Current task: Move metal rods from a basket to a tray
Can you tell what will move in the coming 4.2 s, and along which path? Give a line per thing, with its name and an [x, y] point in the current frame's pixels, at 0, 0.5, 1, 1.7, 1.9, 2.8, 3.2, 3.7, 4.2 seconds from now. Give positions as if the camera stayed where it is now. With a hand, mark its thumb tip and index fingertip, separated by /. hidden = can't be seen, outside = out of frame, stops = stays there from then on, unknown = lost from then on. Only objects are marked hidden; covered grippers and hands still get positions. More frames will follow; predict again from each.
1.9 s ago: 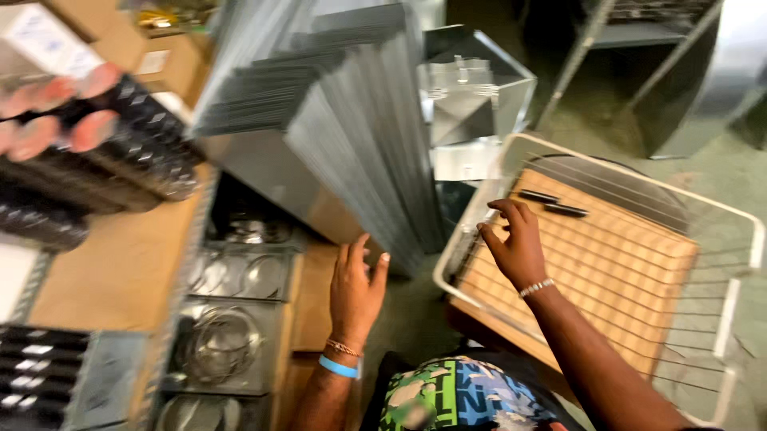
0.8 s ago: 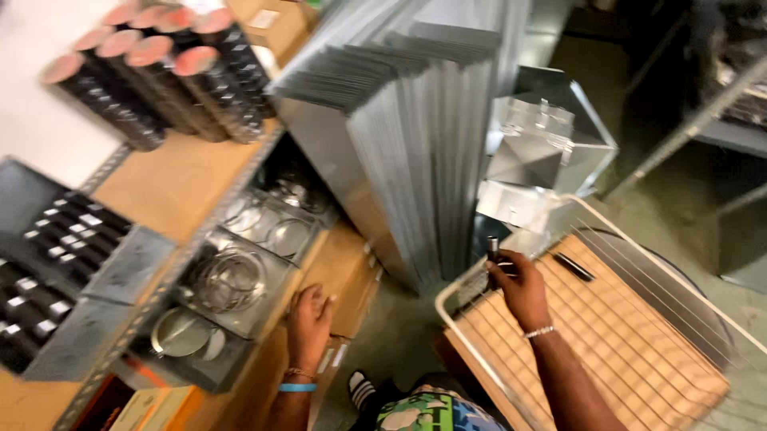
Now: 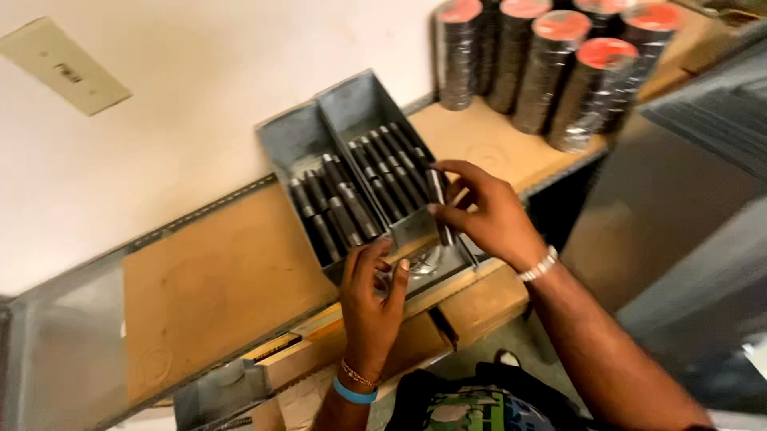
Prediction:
black threaded metal rod: [439, 206] [373, 173] [375, 182] hidden hidden hidden hidden hidden hidden
black threaded metal rod: outside outside outside outside outside outside outside [716, 388] [498, 247]
left hand: [402, 263]/[395, 245] [372, 233]/[372, 224] [378, 219]/[375, 207] [415, 228]/[385, 159] [545, 277]/[527, 193] outside outside/[750, 395] [645, 378]/[629, 299] [429, 300]/[390, 250]
right hand: [432, 213]/[435, 170] [374, 185]/[367, 161] [396, 169]/[389, 165] [661, 302]/[669, 276] outside outside outside [704, 375]/[725, 361] [491, 238]/[503, 203]

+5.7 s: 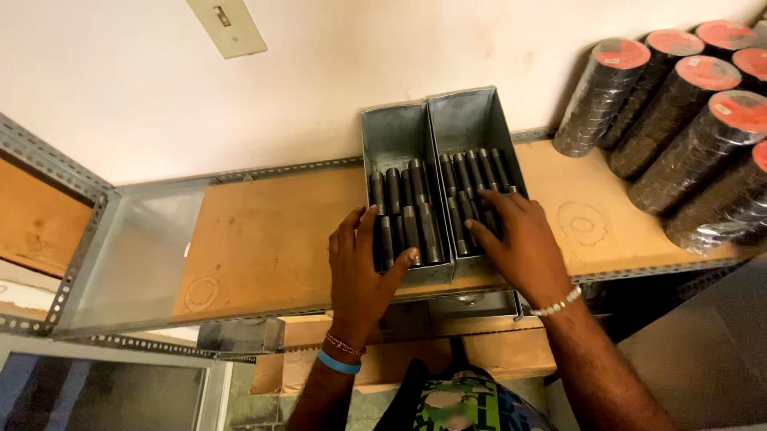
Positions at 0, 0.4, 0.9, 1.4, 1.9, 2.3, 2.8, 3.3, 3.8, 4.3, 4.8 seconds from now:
left hand: [416, 246]/[375, 206] [406, 278]/[371, 230] [402, 319]/[373, 270] [418, 318]/[381, 276] [266, 306]/[201, 260] [310, 292]/[304, 230] [463, 430]/[466, 330] [404, 328]/[411, 344] [369, 173]/[348, 196] [381, 177]/[372, 198] [359, 188]/[345, 201]
right hand: [470, 223]/[479, 194] [510, 268]/[542, 223] [542, 341]/[574, 300] [629, 394]/[651, 350] outside [601, 281]/[622, 230] [477, 407]/[476, 319] [543, 430]/[527, 409] [498, 356]/[484, 339] [462, 295]/[438, 295] [445, 279]/[455, 270]

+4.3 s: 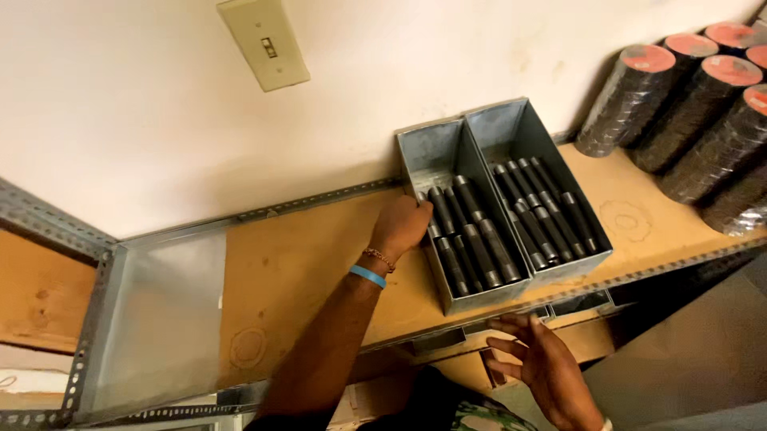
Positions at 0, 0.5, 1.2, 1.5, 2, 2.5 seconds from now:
gray metal tray of thick rods: [461, 215] [443, 219] [421, 226] [418, 228] [415, 211] [480, 339]
left hand: [425, 205]/[415, 227] [401, 218]/[389, 234] [383, 233]/[371, 241] [382, 219]/[382, 218] [343, 157]/[364, 172] [341, 243]/[402, 237]
right hand: [535, 318]/[502, 319] [523, 305]/[525, 294] [436, 304]/[474, 288] [435, 266]/[490, 279] [455, 252]/[492, 264] outside/[565, 390]

